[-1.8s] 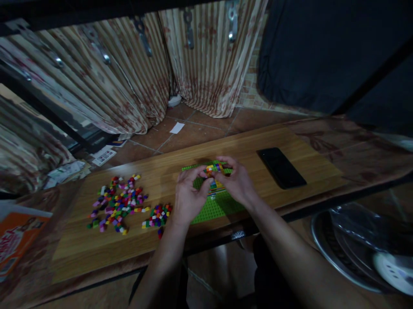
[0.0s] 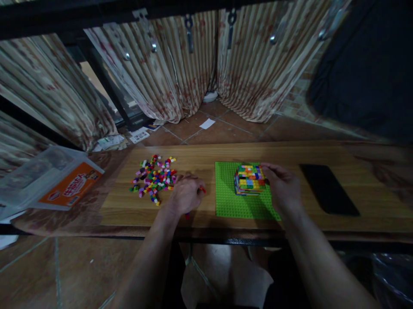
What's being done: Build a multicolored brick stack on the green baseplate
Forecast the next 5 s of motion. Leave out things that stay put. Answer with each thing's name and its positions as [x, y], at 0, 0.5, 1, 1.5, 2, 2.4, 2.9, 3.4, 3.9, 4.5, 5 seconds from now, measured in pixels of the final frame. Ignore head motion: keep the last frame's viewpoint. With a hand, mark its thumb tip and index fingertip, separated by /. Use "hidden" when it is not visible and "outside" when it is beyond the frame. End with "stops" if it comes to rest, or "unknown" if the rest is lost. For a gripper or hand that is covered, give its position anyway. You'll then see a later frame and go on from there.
small orange brick: hidden hidden hidden [200, 187] [200, 187] [200, 187] [200, 187] [200, 187] [200, 187] [200, 187] [207, 181]
left hand: [200, 191]/[205, 192] [207, 189]/[209, 192] [242, 173]/[244, 171] [247, 171]/[249, 170] [250, 172]/[245, 168] [247, 172]/[248, 169] [243, 169]/[246, 170] [246, 170]/[250, 170] [247, 169]/[250, 170] [209, 174]/[211, 173] [201, 192]/[204, 192]

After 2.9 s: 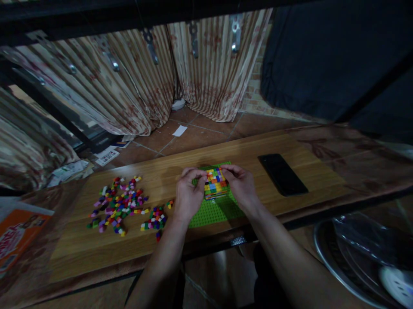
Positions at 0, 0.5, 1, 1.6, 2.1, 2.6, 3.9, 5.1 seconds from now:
small orange brick: [172, 202] [172, 202] [172, 202] [172, 202] [177, 195] [183, 187] [231, 161] [224, 166]
left hand: [205, 176]/[208, 177] [207, 176]/[210, 176] [209, 176]/[212, 175] [174, 189]/[176, 186] [171, 208]/[173, 208] [181, 188]/[184, 186] [198, 184]/[198, 183] [206, 182]/[211, 172]
right hand: [221, 169]/[220, 168] [221, 169]/[220, 167] [222, 170]/[219, 168] [222, 169]/[221, 169] [221, 171]/[221, 170] [220, 170]/[220, 170] [233, 165]/[233, 165] [225, 164]/[226, 168]

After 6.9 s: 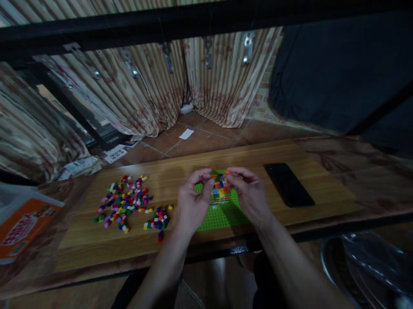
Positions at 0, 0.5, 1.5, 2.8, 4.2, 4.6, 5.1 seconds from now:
small orange brick: [227, 173] [216, 181] [213, 184] hidden hidden hidden hidden
left hand: [212, 181]/[212, 171] [216, 181]/[220, 182] [211, 187]/[214, 188] [198, 194]/[199, 182] [134, 189]/[138, 183] [136, 191]/[141, 186] [144, 193]/[149, 188]
right hand: [226, 176]/[229, 172] [217, 187]/[215, 180] [226, 175]/[225, 174] [231, 171]/[230, 171] [152, 223]/[155, 213] [155, 216]/[161, 213] [159, 211]/[165, 211]

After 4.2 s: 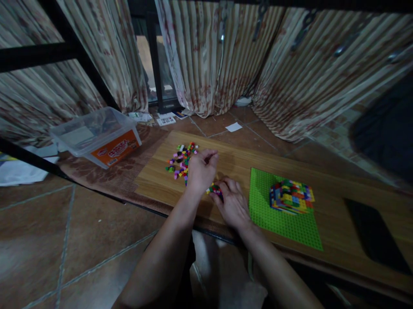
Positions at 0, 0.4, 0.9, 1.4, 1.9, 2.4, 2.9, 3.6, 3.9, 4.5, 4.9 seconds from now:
handful of multicolored bricks: hidden hidden hidden hidden [229, 186] [244, 184] hidden hidden hidden [265, 190] [224, 167]
small dark green brick: hidden hidden hidden [229, 181] [236, 174] [251, 178] [278, 179] [323, 186] [302, 183] hidden hidden
left hand: [216, 156]/[220, 153] [216, 158]/[219, 156] [220, 164]/[224, 161] [222, 165]/[225, 164] [233, 165]/[242, 170] [253, 173]/[255, 173] [284, 184]/[278, 187] [285, 182]/[280, 187] [280, 185]/[279, 184] [272, 182]/[276, 184] [227, 160]/[231, 160]
right hand: [213, 193]/[215, 185] [217, 188]/[219, 188] [222, 185]/[224, 188] [226, 182]/[226, 183] [237, 178]/[235, 177] [254, 184]/[249, 178] [279, 182]/[275, 179] [326, 188]/[326, 186] [305, 184]/[303, 182] [288, 185]/[284, 180] [258, 188]/[252, 184]

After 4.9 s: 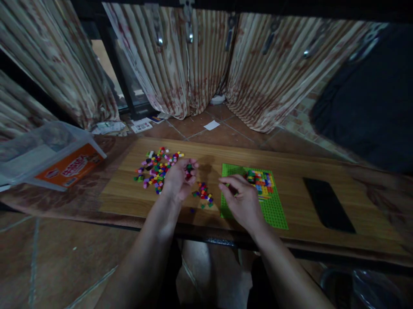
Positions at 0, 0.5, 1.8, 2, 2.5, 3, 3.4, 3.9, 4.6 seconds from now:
handful of multicolored bricks: [189, 170] [180, 175] [223, 187] [227, 186] [229, 182] hidden hidden hidden hidden
small yellow brick: hidden [210, 196] [232, 181] [236, 180] [260, 172] [252, 175] [252, 177] hidden hidden
left hand: [192, 162]/[194, 162] [183, 164]/[186, 165] [234, 180]/[231, 176] [238, 180]/[234, 176] [236, 172]/[235, 175] [249, 176]/[252, 177] [248, 177]/[253, 176] [249, 177]/[253, 177] [238, 177]/[242, 174]
right hand: [223, 185]/[217, 182] [209, 199]/[207, 193] [234, 184]/[229, 181] [237, 183]/[231, 180] [265, 173]/[260, 170] [255, 176]/[249, 171] [258, 176]/[254, 170] [255, 171]/[255, 166] [269, 167]/[266, 165]

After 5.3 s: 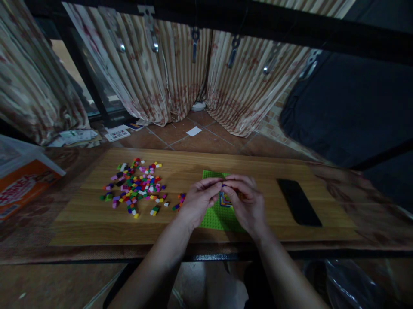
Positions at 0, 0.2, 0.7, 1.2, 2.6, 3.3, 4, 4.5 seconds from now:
small pale pink brick: hidden hidden hidden hidden hidden hidden [224, 187] [233, 182]
left hand: [225, 184]/[224, 181] [227, 188]/[225, 182] [219, 185]/[223, 184] [222, 188]/[227, 182] [225, 192]/[228, 183] [225, 193]/[228, 184] [226, 183]/[222, 188] [225, 183]/[227, 185]
right hand: [225, 188]/[221, 186] [226, 189]/[222, 189] [230, 184]/[227, 181] [229, 183]/[228, 182] [231, 179]/[231, 174] [228, 179]/[229, 176] [225, 192]/[224, 185] [237, 185]/[233, 183]

